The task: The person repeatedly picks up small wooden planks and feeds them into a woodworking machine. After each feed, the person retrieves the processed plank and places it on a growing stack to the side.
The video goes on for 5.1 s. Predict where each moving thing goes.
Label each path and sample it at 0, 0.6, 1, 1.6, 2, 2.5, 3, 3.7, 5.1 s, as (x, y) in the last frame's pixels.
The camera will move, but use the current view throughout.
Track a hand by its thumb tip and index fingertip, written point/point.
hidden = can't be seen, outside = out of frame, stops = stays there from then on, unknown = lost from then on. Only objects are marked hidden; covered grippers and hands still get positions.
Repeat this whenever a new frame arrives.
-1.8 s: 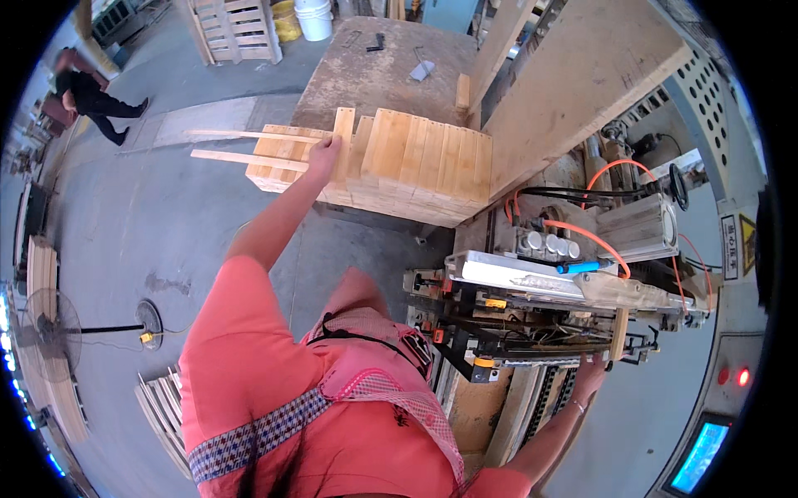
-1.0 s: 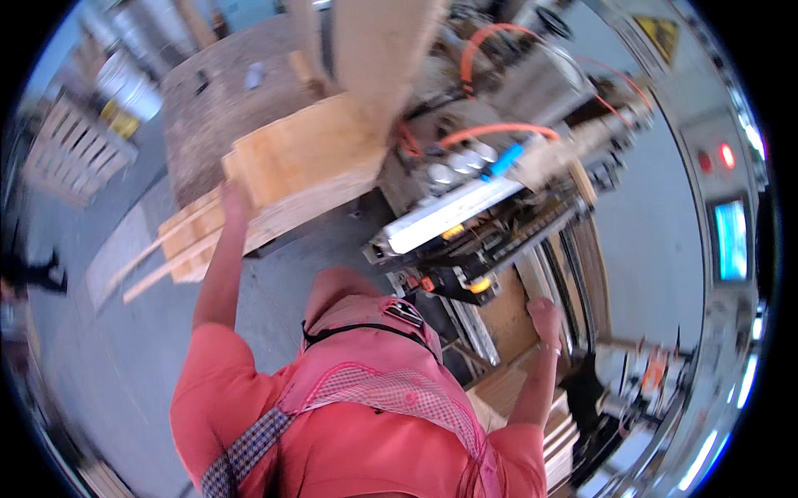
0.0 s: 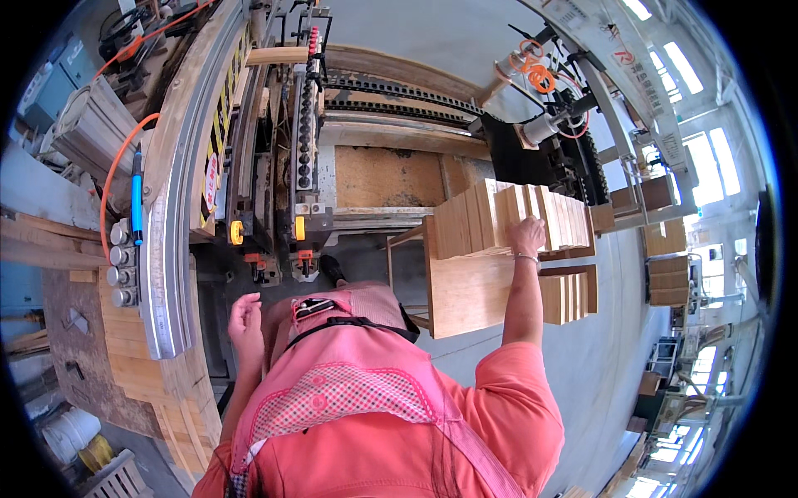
small wooden plank: (277, 56) (277, 56) (277, 56) (262, 58) (285, 52) (286, 149) (293, 180) stops
small wooden plank: (531, 212) (520, 209) (368, 87) (279, 63) (299, 59) (286, 79) (267, 65) stops
left hand: (255, 306)/(255, 296) (265, 297)/(266, 288) (289, 237)/(289, 227) (295, 215)/(292, 206) (299, 152)/(289, 144) (299, 155)/(289, 146) (307, 185)/(296, 175) (309, 185)/(300, 172) (301, 182)/(294, 171)
right hand: (518, 223)/(528, 223) (519, 223)/(532, 221) (382, 105)/(389, 90) (279, 68)/(281, 59) (307, 64)/(309, 54) (307, 86)/(306, 77) (280, 72)/(285, 60) (276, 70)/(284, 60) (270, 70)/(277, 63)

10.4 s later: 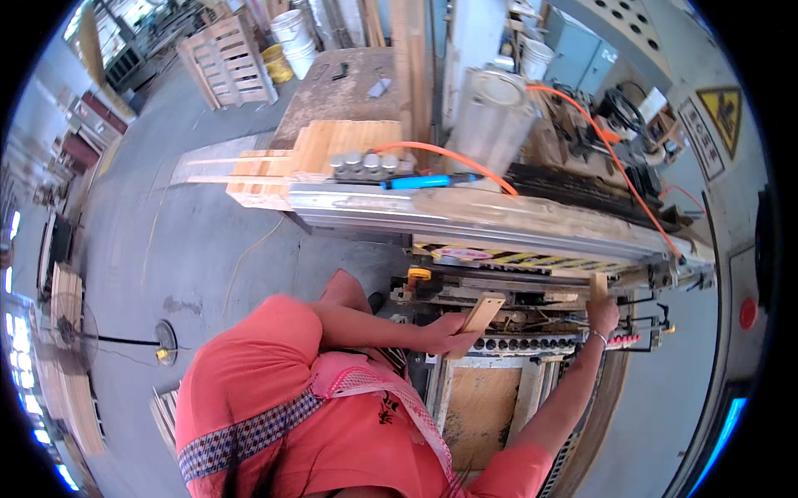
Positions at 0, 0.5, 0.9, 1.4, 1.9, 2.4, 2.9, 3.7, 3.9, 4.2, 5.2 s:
small wooden plank: (476, 324) (271, 203) (301, 152) (308, 155) (296, 151) (298, 150) (298, 150) (298, 150) (298, 150) hidden hidden
small wooden plank: (598, 294) (596, 305) (598, 305) (598, 305) (598, 305) (598, 305) (598, 305) (598, 305) (598, 305) (598, 305) (501, 328)
small wooden plank: hidden hidden hidden hidden hidden hidden outside outside outside (590, 336) (556, 326)
left hand: (475, 336)/(478, 334) (281, 208)/(285, 204) (304, 150)/(308, 152) (314, 155)/(317, 156) (303, 191)/(299, 180) (299, 187)/(293, 178) (303, 229)/(306, 220) (328, 261)/(333, 257) (346, 275)/(351, 270) (399, 312)/(405, 307) (508, 349)/(517, 335)
right hand: (589, 303)/(601, 305) (580, 318)/(596, 321) (507, 370)/(515, 370) (472, 380)/(482, 380) (465, 409)/(473, 408) (447, 421)/(453, 426) outside outside outside (581, 361)/(591, 362) (544, 358)/(555, 353)

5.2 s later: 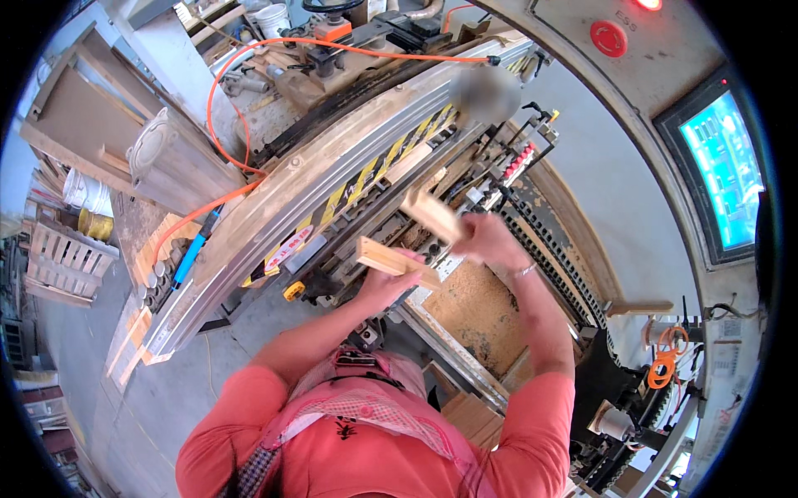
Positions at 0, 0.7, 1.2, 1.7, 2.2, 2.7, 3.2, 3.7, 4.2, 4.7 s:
small wooden plank: (397, 264) (357, 295) (358, 295) (357, 295) (359, 296) (359, 296) (361, 296) (361, 295) (365, 294) (383, 286)
small wooden plank: (438, 219) (453, 157) (451, 155) (452, 154) (449, 154) (449, 153) (448, 153) (448, 154) (451, 154) (459, 155)
left hand: (418, 274)/(415, 256) (366, 297)/(376, 296) (366, 295)/(376, 294) (365, 294)/(376, 294) (367, 298)/(377, 296) (367, 298)/(377, 295) (366, 302)/(375, 295) (367, 297)/(376, 296) (375, 297)/(381, 296) (389, 293)/(389, 291)
right hand: (455, 251)/(462, 237) (458, 179)/(474, 171) (455, 173)/(471, 167) (459, 172)/(471, 166) (456, 171)/(468, 166) (455, 170)/(468, 165) (453, 171)/(466, 166) (452, 170)/(466, 167) (453, 168)/(468, 161) (458, 168)/(474, 160)

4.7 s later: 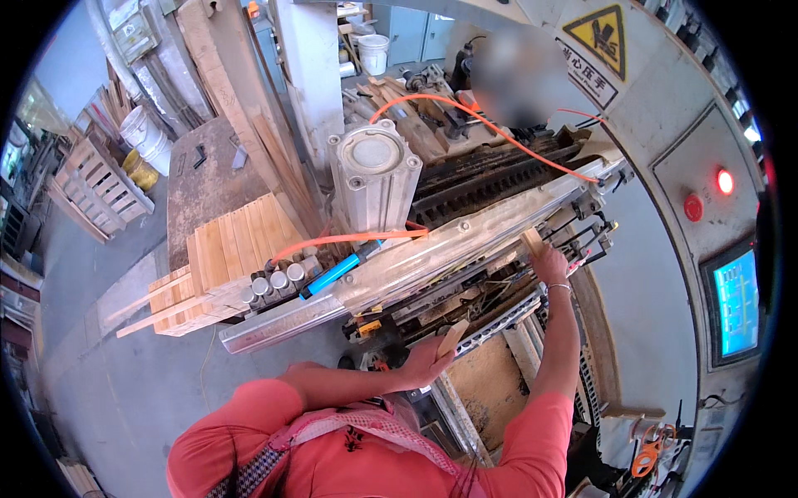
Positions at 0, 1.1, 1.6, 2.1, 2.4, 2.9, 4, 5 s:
small wooden plank: (449, 344) (438, 346) (435, 348) (432, 348) (432, 349) (432, 349) (436, 344) (453, 339)
small wooden plank: (535, 245) (528, 243) (527, 242) (532, 241) (531, 239) (532, 239) (534, 238) (575, 307)

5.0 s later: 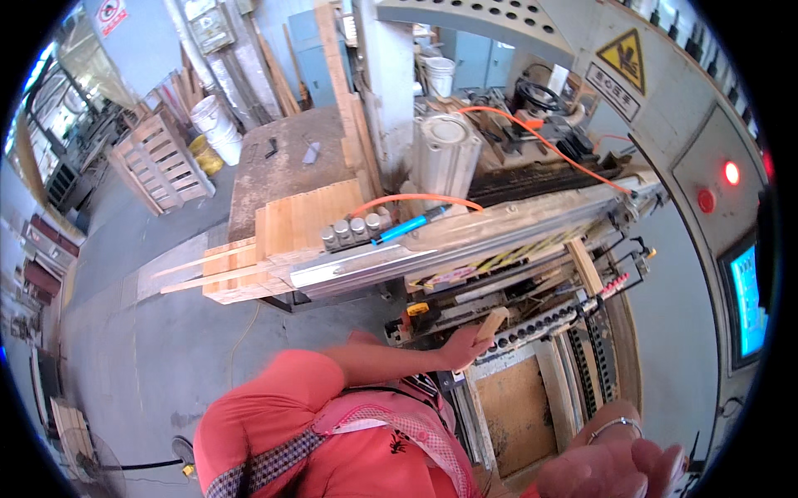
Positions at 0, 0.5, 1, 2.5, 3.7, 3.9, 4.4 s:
small wooden plank: (486, 331) (482, 334) (470, 332) (486, 377) (486, 364) (475, 343) (454, 336)
small wooden plank: (585, 266) (585, 266) (578, 258) (497, 383) (497, 368) (486, 345) (465, 336)
small wooden plank: hidden hidden hidden hidden (505, 374) (516, 332) (570, 251)
left hand: (492, 342)/(488, 341) (490, 341)/(489, 338) (478, 336)/(480, 338) (496, 385)/(502, 379) (501, 374)/(508, 367) (492, 355)/(496, 344) (474, 344)/(472, 339)

